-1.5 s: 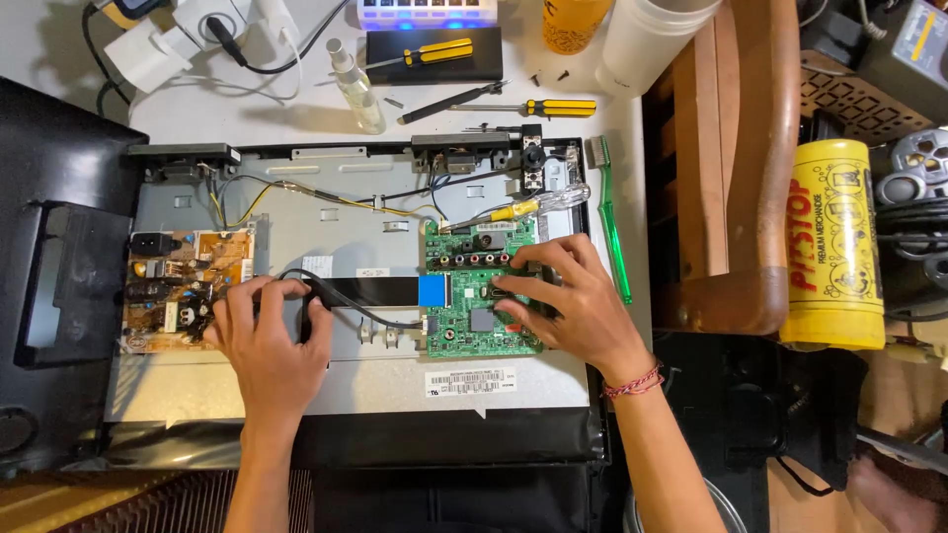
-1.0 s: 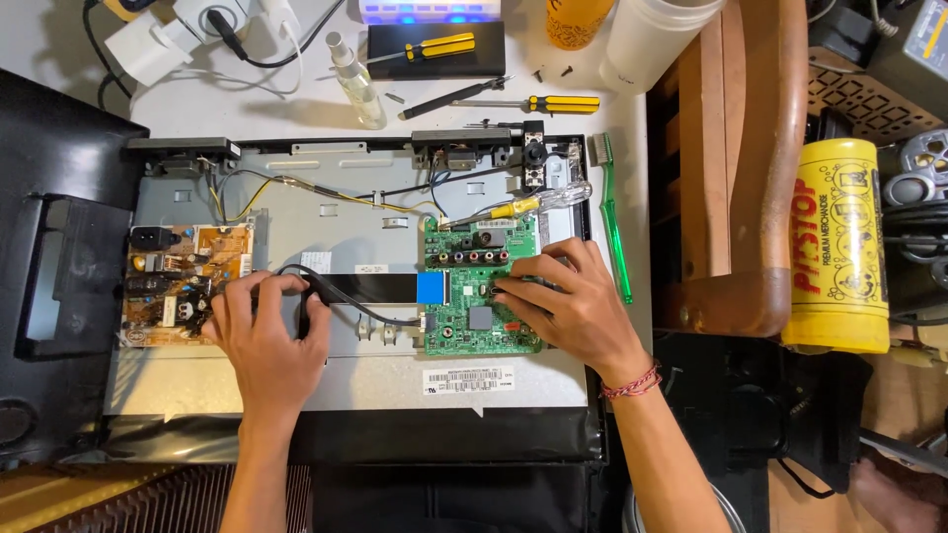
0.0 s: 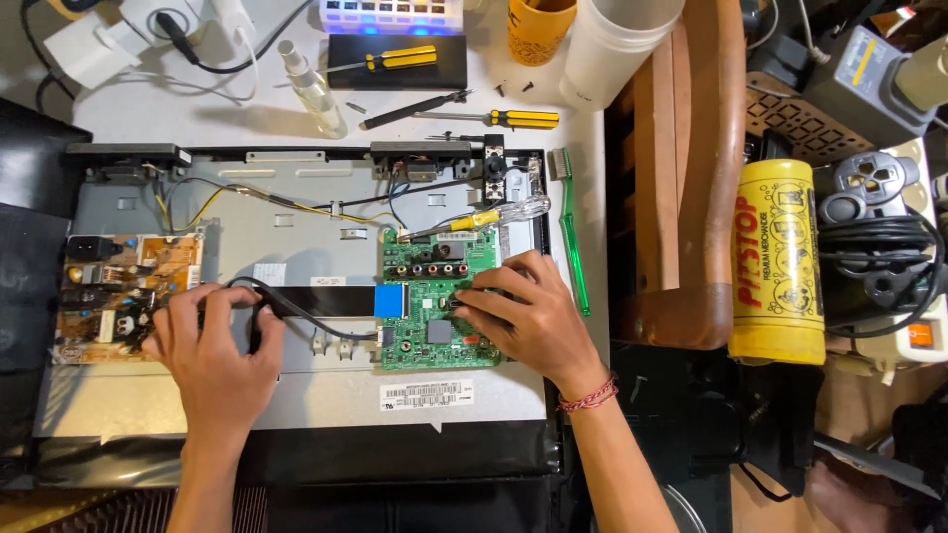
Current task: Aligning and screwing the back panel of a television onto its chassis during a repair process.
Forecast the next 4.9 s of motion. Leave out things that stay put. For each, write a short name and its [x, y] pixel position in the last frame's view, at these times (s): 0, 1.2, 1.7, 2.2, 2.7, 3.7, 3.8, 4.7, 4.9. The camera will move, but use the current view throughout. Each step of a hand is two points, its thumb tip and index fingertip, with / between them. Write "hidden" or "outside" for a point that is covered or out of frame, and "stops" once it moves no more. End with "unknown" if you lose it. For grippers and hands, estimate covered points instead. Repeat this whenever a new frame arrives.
left hand: [259, 313]/[251, 304] [257, 312]/[248, 305] [254, 311]/[246, 308] [255, 313]/[246, 310] [257, 314]/[249, 305] [259, 317]/[249, 314] [260, 317]/[248, 314] [257, 321]/[241, 311] [229, 329]/[219, 318]
right hand: [456, 311]/[459, 296] [467, 292]/[462, 298] [469, 294]/[466, 298] [484, 305]/[478, 304] [411, 386]/[435, 337] [407, 377]/[423, 333] [400, 374]/[422, 332] [251, 393]/[254, 321] [255, 394]/[268, 319]

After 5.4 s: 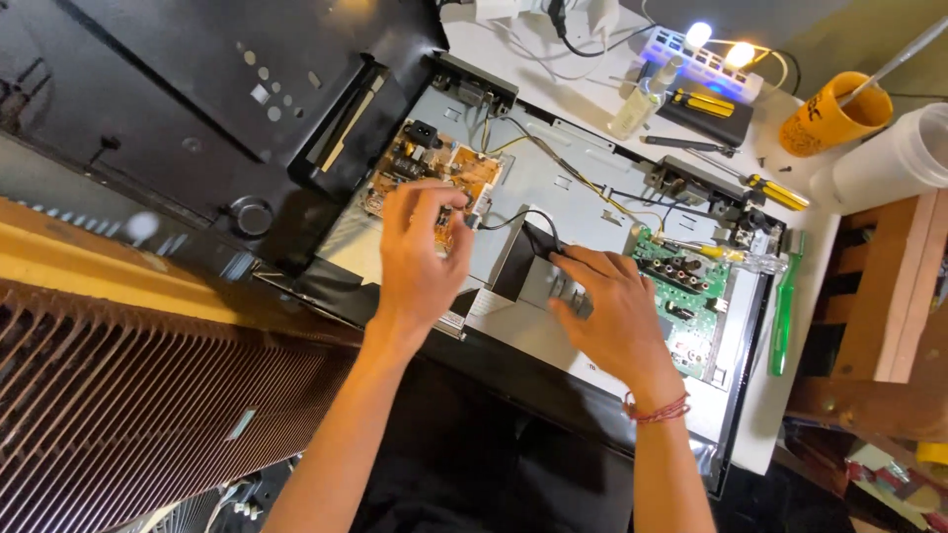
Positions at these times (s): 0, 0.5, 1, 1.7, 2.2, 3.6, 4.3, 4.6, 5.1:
clear and yellow tester screwdriver: [723, 255] [723, 255] [723, 255] [723, 255] [723, 255] [714, 252] [772, 225] [780, 205] [747, 188]
left hand: [451, 218]/[467, 206] [468, 245]/[494, 236] [499, 272]/[524, 271] [582, 294]/[596, 288] [605, 304]/[605, 302] [574, 300]/[592, 290] [576, 304]/[598, 290] [573, 301]/[593, 286] [569, 295]/[583, 281]
right hand: [555, 304]/[552, 264] [595, 302]/[582, 294] [657, 284]/[620, 248] [641, 310]/[619, 281] [633, 315]/[628, 306] [742, 278]/[736, 247] [798, 248]/[785, 224] [808, 223]/[799, 195] [799, 205]/[775, 170]

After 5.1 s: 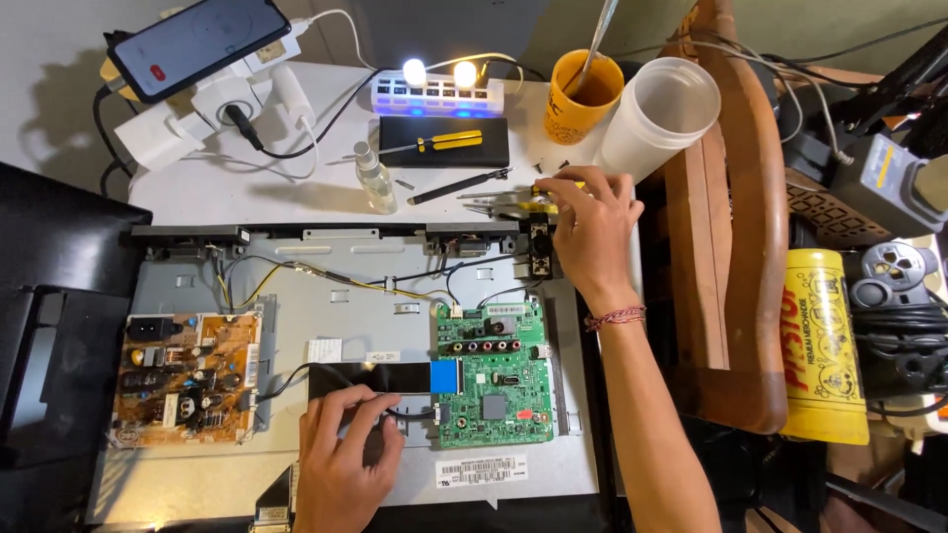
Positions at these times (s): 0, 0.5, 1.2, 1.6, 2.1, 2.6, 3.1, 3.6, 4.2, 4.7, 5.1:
clear and yellow tester screwdriver: [530, 206] [547, 221] stops
left hand: [387, 419]/[394, 398] [388, 420]/[398, 399] [391, 422]/[401, 403] [393, 423]/[400, 401] [390, 424]/[400, 405] [391, 426]/[398, 404] [393, 431]/[397, 410] [390, 427]/[395, 411] [389, 432]/[393, 413] [380, 435]/[387, 414] [321, 456]/[329, 451]
right hand: [579, 207]/[539, 185] [621, 277]/[596, 253] [606, 344]/[600, 324] [621, 345]/[611, 326] [548, 355]/[547, 332] [506, 384]/[513, 339] [484, 339]/[500, 283] [425, 326]/[463, 249] [424, 314]/[461, 253] [427, 323]/[460, 255] [385, 350]/[436, 264]

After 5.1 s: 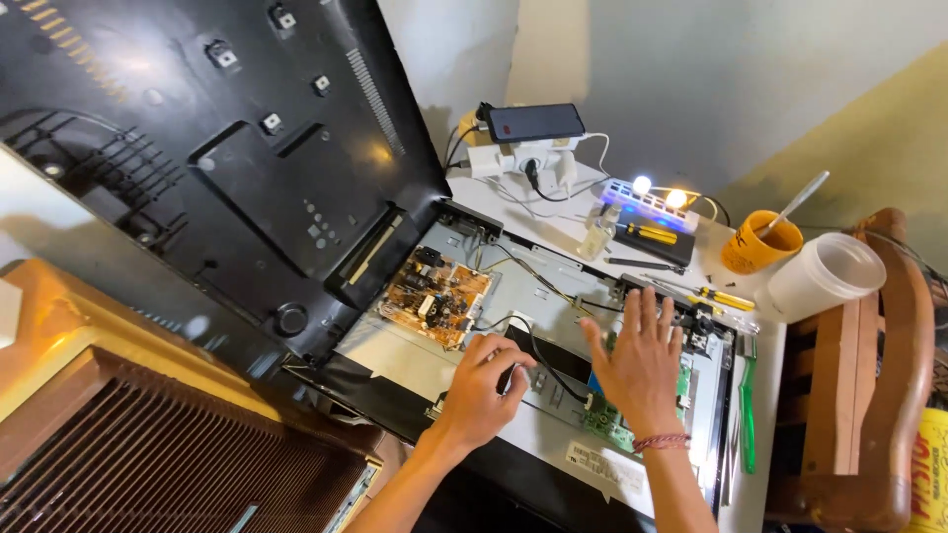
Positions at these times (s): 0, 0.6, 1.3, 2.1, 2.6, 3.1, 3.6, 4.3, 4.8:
black plastic TV back panel: [244, 155] [244, 155] [221, 189] [231, 165] [534, 219] [636, 273] [508, 366] [498, 288] [535, 263]
left hand: [520, 367]/[531, 364] [167, 237]/outside [139, 223]/[88, 206] [131, 310]/[111, 294] [416, 350]/[415, 343] [466, 345]/[440, 264] [394, 307]/[384, 296] [348, 264]/[355, 268] [402, 276]/[397, 280]
right hand: [584, 325]/[632, 291] [251, 264]/[245, 153] [104, 243]/[108, 102] outside/[166, 120] [434, 309]/[504, 265] [723, 365]/[728, 356] [748, 347]/[737, 330] [813, 416]/[738, 362] [810, 456]/[740, 392]

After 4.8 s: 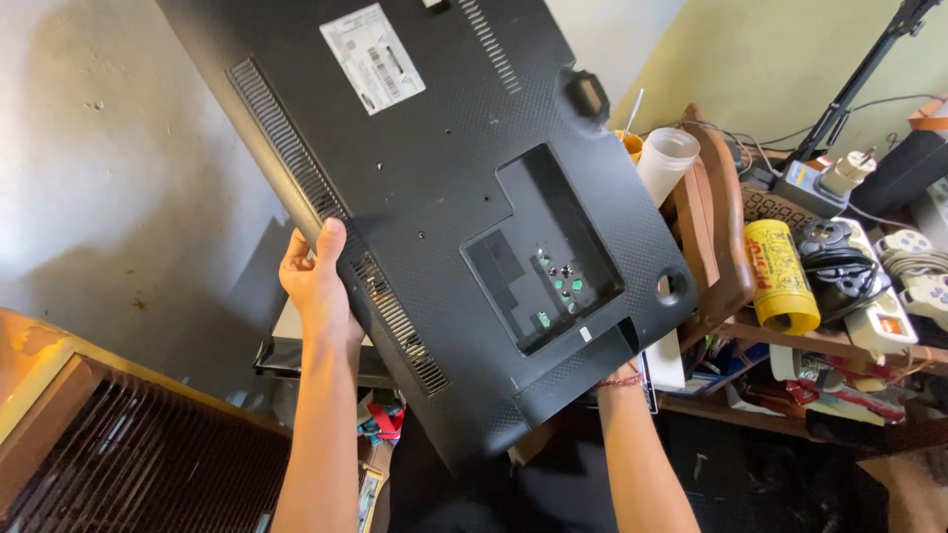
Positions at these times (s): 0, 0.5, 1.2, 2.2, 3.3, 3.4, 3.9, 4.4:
black plastic TV back panel: [444, 200] [419, 177] [462, 249] [455, 296] [470, 295] stops
left hand: [336, 219]/[333, 228] [309, 207]/[299, 223] [233, 249]/[223, 276] [242, 335]/[243, 343] [259, 339]/[259, 346] [265, 331]/[263, 337] [275, 324]/[261, 331] [278, 325]/[262, 332]
right hand: [669, 258]/[617, 237] [635, 244]/[592, 247] [658, 274]/[647, 300] [615, 272]/[618, 285] [625, 280]/[639, 278] [624, 270]/[642, 269] [572, 286]/[614, 265] [579, 289]/[607, 276]

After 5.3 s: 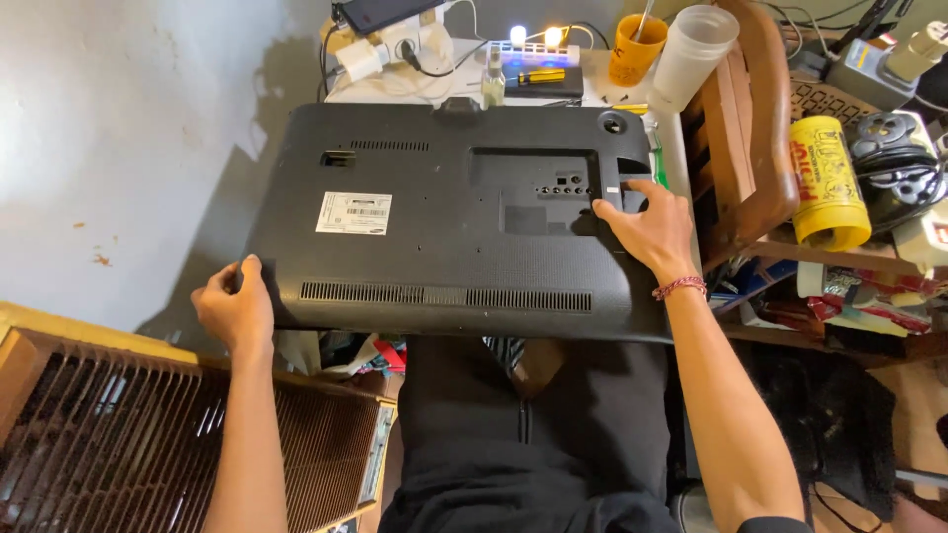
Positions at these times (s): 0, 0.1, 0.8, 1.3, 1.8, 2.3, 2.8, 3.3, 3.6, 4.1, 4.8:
black plastic TV back panel: [462, 218] [461, 217] [465, 218] [468, 223] [484, 223] [486, 204] [509, 193] [526, 187] [537, 182] [535, 183] [486, 204]
left hand: [259, 263]/[243, 273] [255, 264]/[237, 273] [260, 266]/[248, 273] [261, 268]/[247, 277] [490, 228]/[484, 192] [629, 238]/[629, 190] [636, 236]/[637, 192] [636, 238]/[638, 191] [632, 240]/[627, 182] [625, 242]/[617, 177] [509, 220]/[497, 184]
right hand: [596, 206]/[627, 187] [595, 210]/[626, 189] [596, 206]/[624, 192] [634, 184]/[641, 185] [681, 171]/[666, 180] [672, 227]/[658, 200] [681, 228]/[662, 195] [688, 220]/[676, 189] [676, 199]/[673, 175] [645, 215]/[642, 198] [632, 218]/[630, 207]

